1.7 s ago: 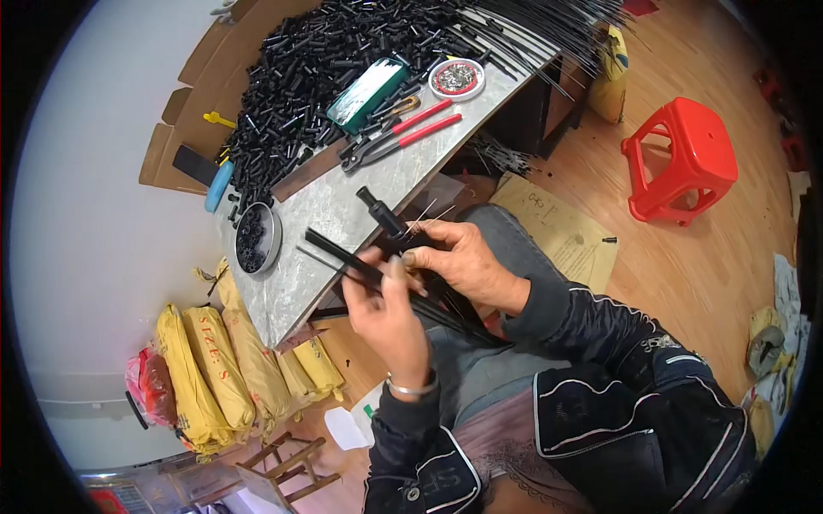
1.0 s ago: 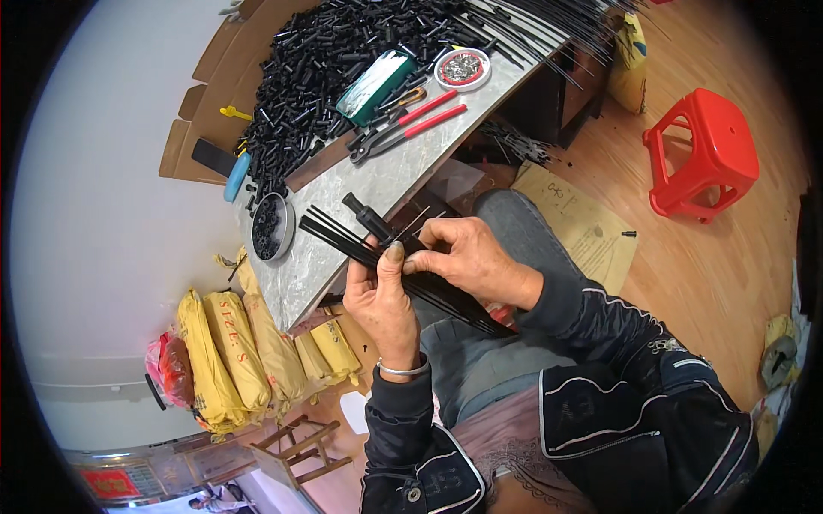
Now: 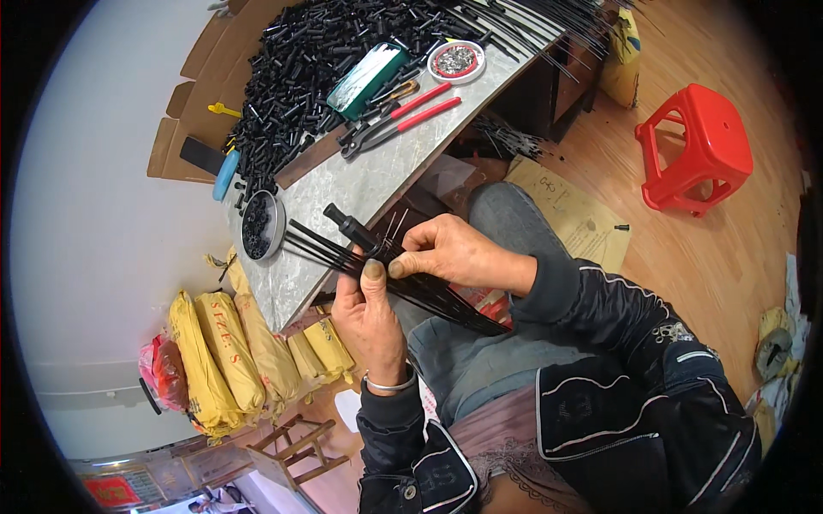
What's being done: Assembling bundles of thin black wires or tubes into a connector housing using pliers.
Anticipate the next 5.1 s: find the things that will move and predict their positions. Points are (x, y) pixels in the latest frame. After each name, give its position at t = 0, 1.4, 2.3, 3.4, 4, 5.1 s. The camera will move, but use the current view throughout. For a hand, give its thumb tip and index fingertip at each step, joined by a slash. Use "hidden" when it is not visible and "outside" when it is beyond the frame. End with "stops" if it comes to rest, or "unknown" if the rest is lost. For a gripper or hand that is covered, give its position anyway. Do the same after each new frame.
red-handled pliers: (397, 122) (397, 122) (397, 122) (396, 126) (424, 199) (479, 293)
left hand: (377, 263)/(363, 244) (363, 246)/(376, 228) (343, 240)/(372, 228) (353, 261)/(389, 244) (337, 264)/(376, 250) (360, 265)/(409, 254)
right hand: (389, 273)/(411, 270) (381, 264)/(398, 248) (383, 250)/(388, 219) (417, 135)/(417, 115) (463, 218)/(466, 193) (517, 314)/(517, 314)

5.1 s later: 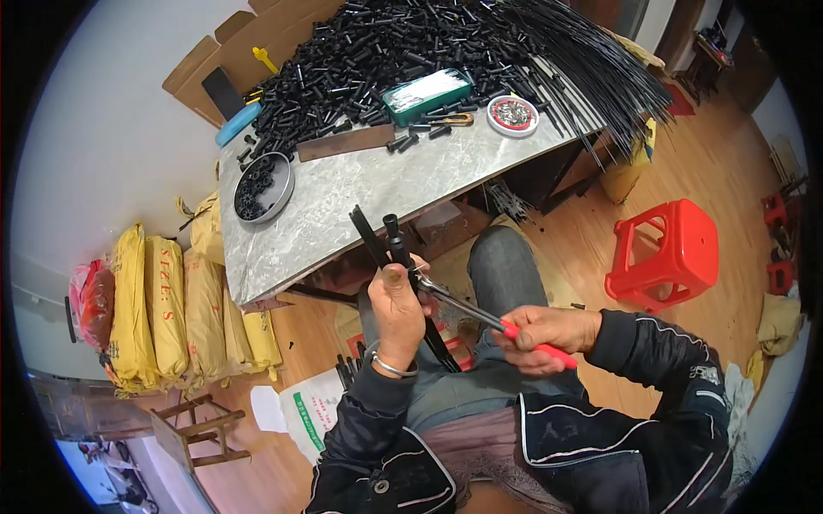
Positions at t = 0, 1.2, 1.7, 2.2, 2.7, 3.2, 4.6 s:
red-handled pliers: (491, 320) (479, 293) (484, 311) (483, 297) (485, 292) (485, 270) (477, 256)
left hand: (385, 262)/(421, 268) (380, 264)/(417, 272) (377, 267)/(424, 278) (369, 261)/(414, 265) (388, 255)/(427, 270) (366, 251)/(415, 256) (394, 241)/(410, 255)
right hand: (519, 346)/(515, 347) (509, 325)/(497, 292) (501, 332)/(495, 344) (492, 325)/(518, 333) (507, 323)/(528, 313) (526, 288)/(529, 264) (528, 268)/(521, 246)

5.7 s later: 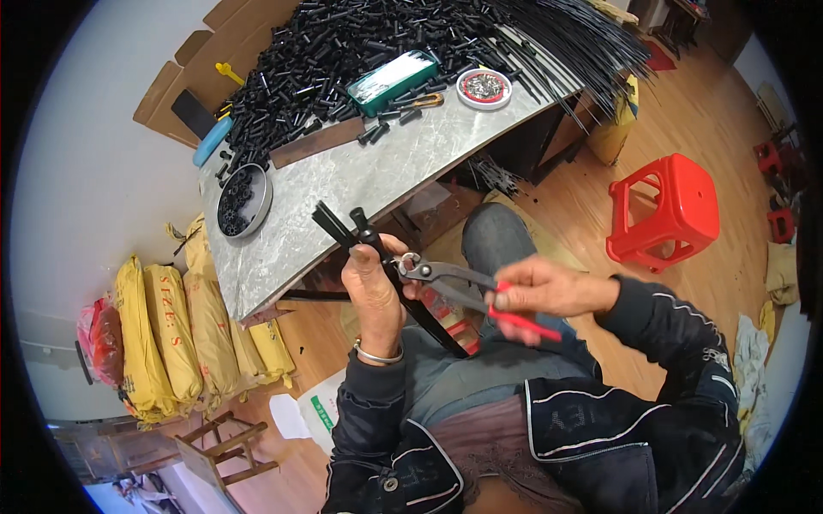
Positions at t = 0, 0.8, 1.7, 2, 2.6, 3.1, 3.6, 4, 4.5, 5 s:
bundle of thin black rods with connector: (397, 283) (399, 288) (396, 292) (396, 291) (397, 288) (385, 280) (394, 252) (395, 251) (387, 277) (382, 296)
red-handled pliers: (473, 290) (479, 288) (484, 277) (467, 330) (469, 308) (471, 177) (460, 84) (460, 75) (430, 166) (407, 238)
left hand: (358, 242)/(402, 254) (367, 265)/(407, 266) (386, 272)/(413, 264) (374, 272)/(411, 263) (364, 256)/(419, 267) (345, 233)/(394, 245) (357, 208)/(403, 225) (361, 209)/(405, 225) (340, 245)/(384, 231) (336, 264)/(376, 243)
right hand: (500, 299)/(497, 291) (515, 306)/(512, 300) (522, 309)/(514, 286) (493, 335)/(487, 367) (482, 330)/(475, 346) (501, 181)/(495, 169) (476, 91)/(477, 83) (478, 83)/(478, 76) (413, 193)/(415, 207) (379, 263)/(378, 271)

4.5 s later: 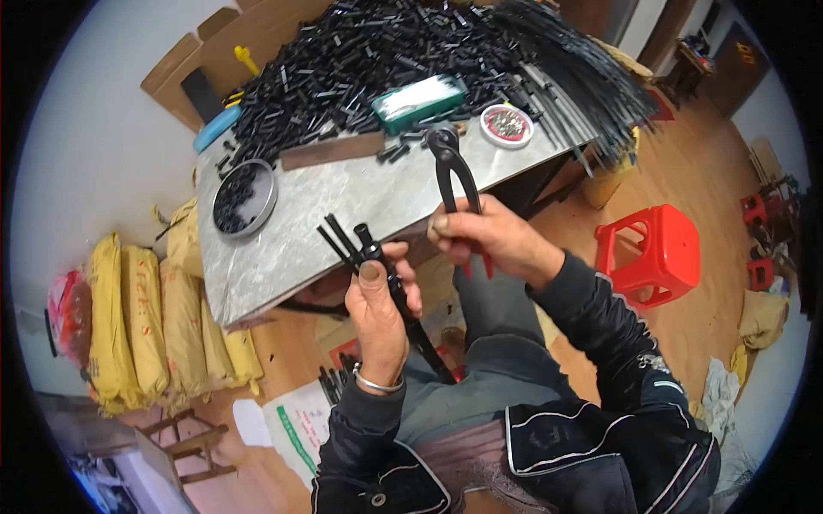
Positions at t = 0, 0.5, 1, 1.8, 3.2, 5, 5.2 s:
bundle of thin black rods with connector: (401, 303) (395, 323) (400, 319) (397, 320) (400, 309) (420, 327) (421, 329)
red-handled pliers: (458, 195) (428, 271) (428, 280) (471, 337) (454, 299) (405, 181) (405, 181)
left hand: (359, 265)/(398, 255) (355, 285)/(391, 266) (362, 283)/(401, 272) (365, 274)/(418, 287) (363, 256)/(411, 271) (404, 288)/(406, 280) (385, 280)/(392, 288)
right hand: (438, 221)/(435, 235) (398, 289)/(393, 296) (409, 289)/(406, 289) (475, 357)/(457, 350) (465, 321)/(468, 304) (409, 312)/(420, 299) (402, 300)/(426, 295)

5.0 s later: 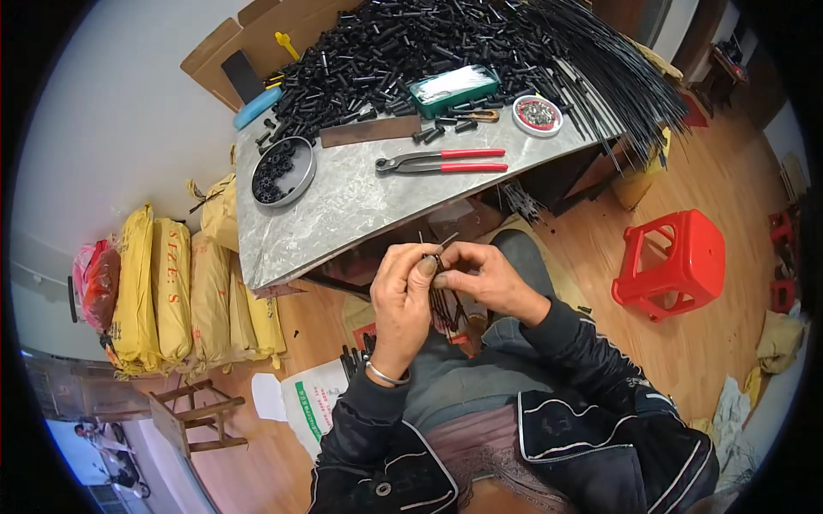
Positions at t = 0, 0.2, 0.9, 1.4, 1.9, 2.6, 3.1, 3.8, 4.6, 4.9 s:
bundle of thin black rods with connector: (444, 298) (445, 300) (455, 303) (457, 299) (461, 304) (464, 305) (462, 307) (462, 306) (449, 304) (429, 289)
left hand: (432, 257)/(435, 250) (414, 248)/(421, 258) (419, 271)/(427, 274) (411, 256)/(424, 266) (423, 271)/(426, 275) (434, 278)/(437, 251) (437, 275)/(437, 248) (436, 265)/(429, 240) (432, 244)/(415, 244) (344, 220)/(352, 220)
right hand: (435, 284)/(446, 272) (430, 272)/(452, 268) (460, 270)/(453, 258) (449, 273)/(444, 267) (456, 281)/(458, 285) (465, 263)/(458, 254) (464, 266)/(461, 255) (452, 279)/(451, 270) (427, 278)/(430, 267) (416, 271)/(415, 266)

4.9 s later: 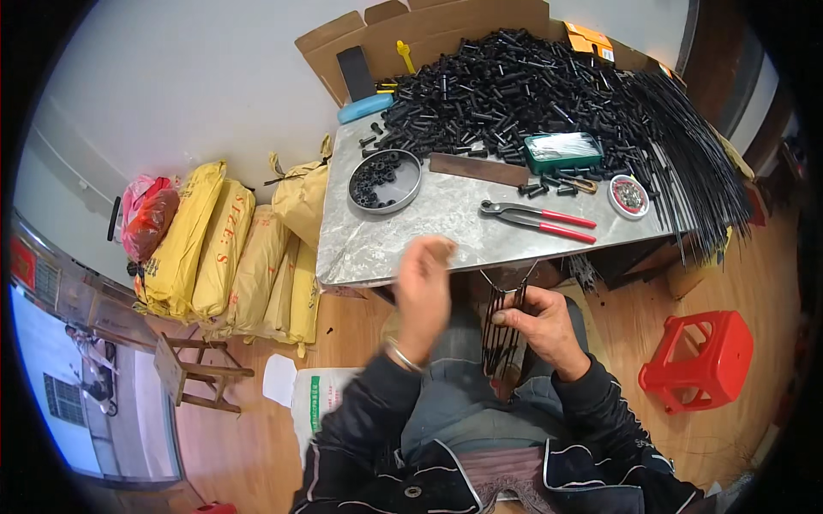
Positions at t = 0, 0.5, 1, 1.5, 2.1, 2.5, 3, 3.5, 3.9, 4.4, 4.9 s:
bundle of thin black rods with connector: (503, 334) (496, 312) (488, 313) (508, 323) (519, 320) (517, 319) (525, 319) (522, 323) (529, 330) (535, 335) (527, 329)
small black notched cap: hidden hidden hidden (491, 264) (500, 264) (501, 261) (506, 254) (507, 258) (510, 272) (524, 279) (514, 258)
left hand: (446, 249)/(451, 250) (390, 207)/(390, 201) (421, 186)/(422, 181) (483, 247)/(499, 253) (496, 243)/(500, 250) (495, 242)/(498, 249) (512, 268)/(506, 249) (511, 269)/(505, 248) (506, 279)/(508, 257) (516, 284)/(529, 266) (512, 261)/(512, 252)
right hand: (497, 315)/(496, 309) (489, 292)/(489, 285) (479, 291)/(479, 288) (492, 299)/(493, 301) (502, 299)/(502, 300) (497, 298)/(498, 297) (514, 283)/(506, 290) (517, 281)/(516, 289) (513, 300)/(515, 314) (514, 311)/(523, 326) (513, 293)/(516, 302)

